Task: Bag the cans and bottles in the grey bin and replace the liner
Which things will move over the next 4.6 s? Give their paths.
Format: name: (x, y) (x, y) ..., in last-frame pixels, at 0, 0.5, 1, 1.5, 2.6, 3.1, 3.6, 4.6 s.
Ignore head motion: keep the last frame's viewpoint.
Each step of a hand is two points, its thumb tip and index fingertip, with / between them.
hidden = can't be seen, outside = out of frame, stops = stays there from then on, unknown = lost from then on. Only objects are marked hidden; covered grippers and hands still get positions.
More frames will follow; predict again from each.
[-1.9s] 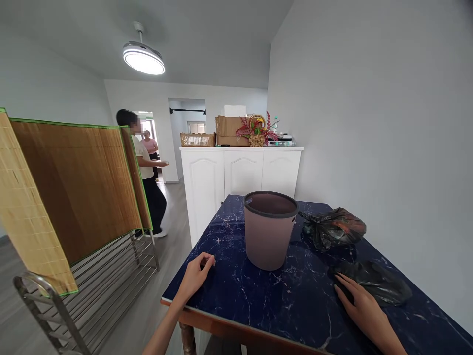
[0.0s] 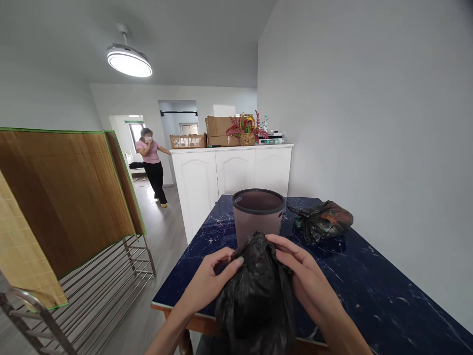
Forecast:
black bin liner: (256, 294) (246, 254) (247, 278) (245, 278) (260, 262) (285, 193) (270, 217) (250, 234)
left hand: (240, 257)/(238, 268) (210, 240)/(211, 252) (236, 271)/(236, 244) (200, 247)/(214, 230) (231, 259)/(244, 232) (223, 214)/(236, 193) (237, 211)/(241, 214) (220, 206)/(211, 203)
right hand: (274, 247)/(264, 236) (286, 245)/(277, 254) (271, 268)/(259, 271) (304, 287)/(293, 275) unknown

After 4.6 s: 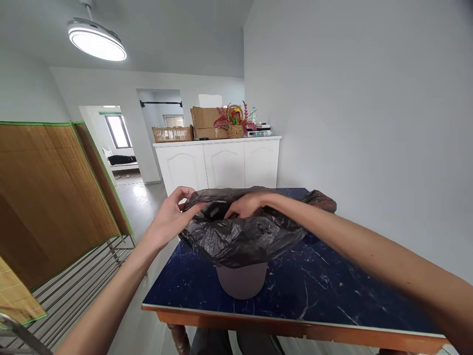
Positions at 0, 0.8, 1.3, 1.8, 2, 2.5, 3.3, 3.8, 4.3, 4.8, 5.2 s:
grey plastic bin: (242, 276) (242, 276) (242, 276) (247, 249) (282, 251) (373, 239) (377, 243) stops
black bin liner: (240, 229) (238, 234) (244, 239) (246, 243) (281, 246) (374, 236) (379, 240) stops
left hand: (208, 203)/(198, 200) (204, 220)/(201, 213) (226, 282)/(215, 226) (217, 272)/(213, 242) (216, 268)/(213, 244) (216, 267)/(213, 246) (217, 258)/(216, 241) (226, 225)/(225, 217) stops
right hand: (223, 227)/(221, 223) (269, 205)/(263, 198) (271, 265)/(269, 215) (270, 248)/(264, 238) (306, 248)/(299, 243) (389, 233)/(386, 221) (265, 249)/(263, 237) (254, 227)/(253, 221) stops

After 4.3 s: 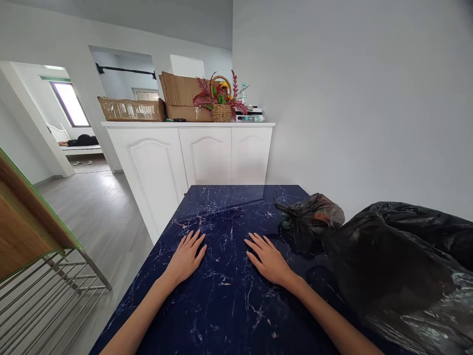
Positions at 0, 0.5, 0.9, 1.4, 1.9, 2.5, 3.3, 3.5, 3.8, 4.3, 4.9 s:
black plastic bag with handles: (311, 221) (311, 221) (311, 221) (311, 221) (313, 218) (308, 216) (259, 241) (259, 243) (252, 244) (238, 250) (246, 255)
left hand: (206, 248)/(206, 235) (205, 248)/(206, 234) (205, 247)/(206, 234) (206, 247)/(206, 234) (206, 248)/(206, 234) (207, 249)/(207, 235) (227, 264)/(231, 252) (221, 256)/(224, 252) (220, 259)/(219, 256) (187, 235)/(188, 238) (225, 270)/(232, 262)
right hand: (247, 253)/(244, 240) (248, 252)/(246, 238) (248, 252)/(246, 238) (249, 253)/(245, 239) (281, 231)/(280, 223) (284, 234)/(285, 228) (234, 287)/(227, 269) (243, 274)/(233, 259) (241, 273)/(234, 253) (260, 252)/(253, 247) (261, 258)/(260, 239)

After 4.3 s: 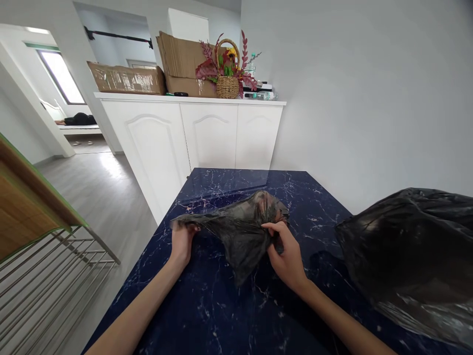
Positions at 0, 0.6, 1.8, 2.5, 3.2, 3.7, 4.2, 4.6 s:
black plastic bag with handles: (244, 232) (252, 237) (243, 242) (244, 231) (230, 245) (232, 245) (234, 242) (237, 253)
orange drink can: hidden hidden hidden (212, 238) (162, 211) (165, 216) stops
left hand: (190, 216)/(191, 219) (231, 251)/(238, 244) (225, 243)/(233, 236) (215, 254)/(218, 232) (176, 213)/(162, 207) (178, 213)/(154, 204) (214, 252)/(207, 262) (221, 244)/(214, 237)
right hand: (268, 235)/(261, 230) (269, 241)/(269, 222) (260, 246)/(260, 243) (261, 239)/(257, 242) (258, 245)/(256, 248) (261, 245)/(257, 236) (248, 266)/(239, 263) (254, 262)/(255, 265)

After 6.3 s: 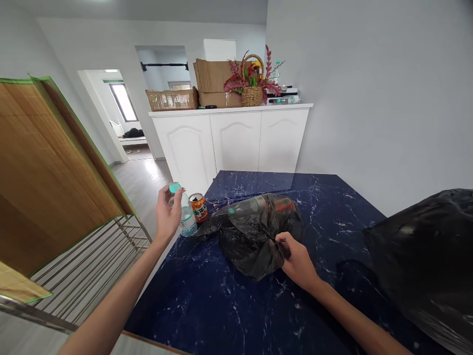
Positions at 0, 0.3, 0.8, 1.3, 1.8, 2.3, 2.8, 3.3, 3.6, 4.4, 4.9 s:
black plastic bag with handles: (256, 233) (255, 232) (261, 236) (262, 234) (264, 236) (255, 240) (256, 240) (255, 242) (255, 242) (260, 239) (270, 234)
clear bottle with teal cap: hidden hidden hidden hidden (241, 215) (158, 250) (166, 228) (170, 225) stops
left hand: (182, 191)/(179, 186) (184, 197)/(167, 186) (237, 229)/(246, 220) (232, 216)/(237, 213) (233, 210)/(230, 209) (119, 228)/(125, 222) (156, 203)/(150, 202) (166, 204)/(159, 208) (166, 210)/(157, 212) (246, 258)/(256, 250) unknown
right hand: (272, 247)/(276, 249) (271, 247)/(275, 249) (276, 248)/(280, 242) (277, 246)/(279, 240) (279, 245)/(280, 241) (279, 249)/(279, 241) (278, 248)/(278, 243) (277, 249)/(278, 244) (277, 248)/(278, 244) (280, 253)/(280, 243) (278, 252)/(276, 242)

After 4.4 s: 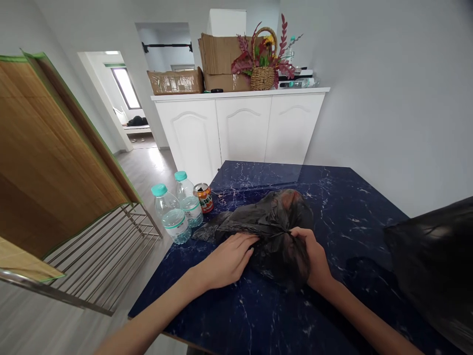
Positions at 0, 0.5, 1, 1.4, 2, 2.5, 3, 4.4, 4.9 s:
black plastic bag with handles: (268, 233) (278, 227) (278, 225) (270, 229) (267, 234) (268, 234) (267, 235) (275, 253) (291, 293)
orange drink can: hidden hidden hidden (230, 255) (145, 270) (156, 252) (158, 250) (155, 254) (155, 254)
right hand: (289, 247)/(289, 237) (287, 246)/(286, 236) (290, 229)/(300, 205) (284, 234)/(290, 210) (285, 240)/(289, 217) (282, 242)/(287, 217) (283, 242)/(286, 218) (294, 283)/(320, 247) unknown

